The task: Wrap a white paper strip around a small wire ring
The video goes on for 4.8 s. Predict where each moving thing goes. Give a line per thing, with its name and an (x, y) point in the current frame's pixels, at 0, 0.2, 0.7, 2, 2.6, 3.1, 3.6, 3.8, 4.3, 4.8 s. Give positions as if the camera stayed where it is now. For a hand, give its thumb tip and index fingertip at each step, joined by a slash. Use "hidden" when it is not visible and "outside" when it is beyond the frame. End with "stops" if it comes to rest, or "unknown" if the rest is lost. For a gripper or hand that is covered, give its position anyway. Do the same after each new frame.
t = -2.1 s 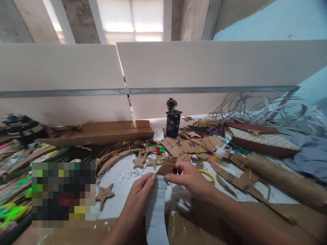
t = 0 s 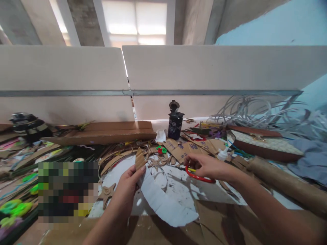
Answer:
curved cardboard strip covered in white paper: (159, 201) (164, 200) (166, 200) (169, 204) (168, 202) (168, 203) (168, 203) (167, 202) (160, 199) (161, 197)
scissors with red and yellow handles: (195, 174) (193, 170) (178, 182) hidden (165, 184) (164, 185) (165, 185) (164, 182) (188, 179) (205, 175)
right hand: (197, 176)/(186, 168) (189, 174)/(180, 164) (171, 189)/(169, 181) unknown

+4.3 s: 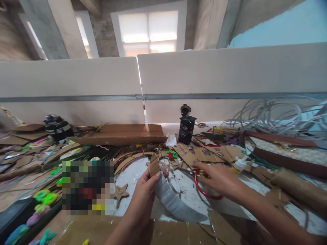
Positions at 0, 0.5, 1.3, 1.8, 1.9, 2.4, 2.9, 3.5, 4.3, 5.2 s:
curved cardboard strip covered in white paper: (173, 203) (174, 201) (156, 204) (156, 220) (157, 221) (158, 221) (160, 219) (162, 219) (156, 213) (161, 215)
scissors with red and yellow handles: (201, 185) (224, 183) stops
thin white ring: (174, 182) (175, 184) (184, 183) (180, 193) (181, 194) (180, 194) (180, 193) (177, 190) (172, 186) hidden
left hand: (164, 172)/(162, 169) (167, 173)/(166, 168) (162, 167)/(161, 156) (176, 184)/(175, 181) (176, 183)/(177, 181) (176, 183)/(177, 184) (174, 181)/(176, 186) (173, 179)/(176, 186) (164, 172)/(166, 177) (167, 176)/(168, 182)
right hand: (202, 176)/(194, 170) (167, 169)/(167, 169) (181, 164)/(181, 169) (176, 178)/(178, 183) (176, 177)/(177, 182) (175, 178)/(177, 182) (176, 178)/(178, 182) (176, 178)/(178, 183) (175, 174)/(173, 175) (173, 177)/(170, 180)

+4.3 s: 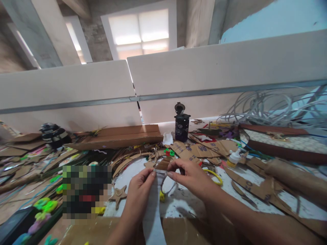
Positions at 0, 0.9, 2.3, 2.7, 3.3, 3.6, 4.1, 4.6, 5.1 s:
curved cardboard strip covered in white paper: (153, 212) (157, 214) (158, 211) (147, 217) (148, 218) (149, 217) stops
thin white ring: (168, 184) hidden (173, 185) (177, 200) (181, 214) (180, 206) (170, 196) (172, 199) (173, 201)
left hand: (159, 172)/(161, 176) (162, 175)/(164, 182) (161, 173)/(161, 177) (160, 181)/(162, 176) (161, 173)/(162, 176) (159, 173)/(159, 176) (160, 174)/(159, 178) (161, 175)/(160, 180) (163, 176)/(162, 181)
right hand: (171, 173)/(169, 174) (168, 176)/(165, 180) (174, 167)/(174, 173) (176, 178)/(177, 179) (175, 189)/(175, 188) (172, 184)/(172, 183) (169, 174)/(168, 176) (167, 175)/(167, 179) (167, 175)/(168, 181)

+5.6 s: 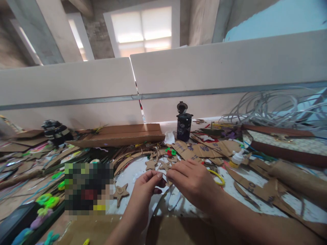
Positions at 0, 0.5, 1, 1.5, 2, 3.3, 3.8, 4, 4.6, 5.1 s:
curved cardboard strip covered in white paper: (153, 215) (153, 215) (153, 214) (152, 214) (153, 214) (156, 196) (155, 203) (150, 206) (150, 213) (150, 220)
thin white ring: (174, 199) (175, 199) (175, 200) (174, 199) (174, 200) (174, 191) (175, 192) (175, 194) (182, 195) (184, 206)
left hand: (165, 174)/(163, 179) (165, 174)/(163, 180) (165, 174)/(164, 180) (164, 174)/(163, 180) (166, 174)/(164, 181) (162, 170)/(160, 175) (161, 169)/(160, 175) (161, 170)/(160, 175) (174, 172)/(177, 175) (171, 166)/(175, 169)
right hand: (171, 174)/(170, 179) (171, 174)/(171, 178) (171, 175)/(171, 181) (171, 173)/(171, 178) (171, 175)/(171, 180) (208, 139)/(205, 140) (202, 142)/(201, 143) (185, 154)/(181, 153) (173, 173)/(170, 184) (178, 177)/(177, 177)

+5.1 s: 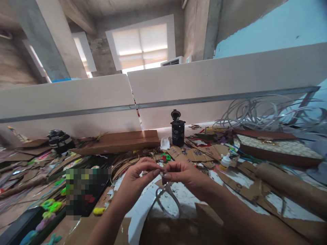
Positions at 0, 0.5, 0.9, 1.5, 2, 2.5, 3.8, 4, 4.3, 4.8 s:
curved cardboard strip covered in white paper: (140, 214) (139, 222) (140, 218) (153, 211) (155, 213) (155, 213) (155, 214) (155, 214) (155, 214) (152, 214)
thin white ring: (168, 202) (186, 185) (182, 180) (172, 195) (173, 199) (172, 197) (170, 196) (170, 196) (170, 195) (170, 192)
left hand: (159, 169)/(163, 172) (154, 192)/(149, 192) (153, 187)/(152, 187) (159, 179)/(162, 177) (162, 180)/(166, 179) (162, 181)/(165, 181) (161, 179)/(163, 185) (161, 179)/(163, 185) (161, 178)/(163, 185) (155, 175)/(159, 180)
right hand: (164, 178)/(165, 178) (174, 165)/(177, 166) (176, 165)/(180, 166) (167, 175)/(169, 180) (167, 175)/(169, 180) (167, 176)/(168, 181) (166, 177)/(167, 182) (166, 177)/(167, 182) (166, 177)/(167, 182) (163, 180)/(160, 181)

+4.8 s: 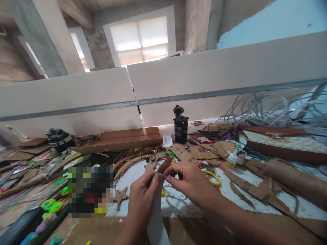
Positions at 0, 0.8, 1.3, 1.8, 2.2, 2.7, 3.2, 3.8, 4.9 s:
curved cardboard strip covered in white paper: (156, 215) (154, 214) (156, 212) (155, 211) (154, 208) (159, 211) (162, 212) (162, 213) (172, 212)
scissors with red and yellow handles: (213, 180) (213, 180) (213, 180) (213, 180) (213, 180) (213, 180) (213, 180) (205, 180) (191, 187)
left hand: (159, 174)/(163, 179) (158, 174)/(161, 179) (158, 174)/(162, 178) (159, 174)/(160, 179) (159, 174)/(161, 179) (165, 177)/(163, 180) (170, 181)/(168, 180) (162, 176)/(160, 174) (161, 174)/(158, 173)
right hand: (167, 179)/(164, 180) (172, 175)/(170, 171) (172, 175)/(171, 171) (171, 175)/(172, 170) (165, 176)/(163, 170) (166, 178)/(162, 174) (166, 177)/(165, 181) (204, 167)/(202, 169) (192, 199)/(180, 182)

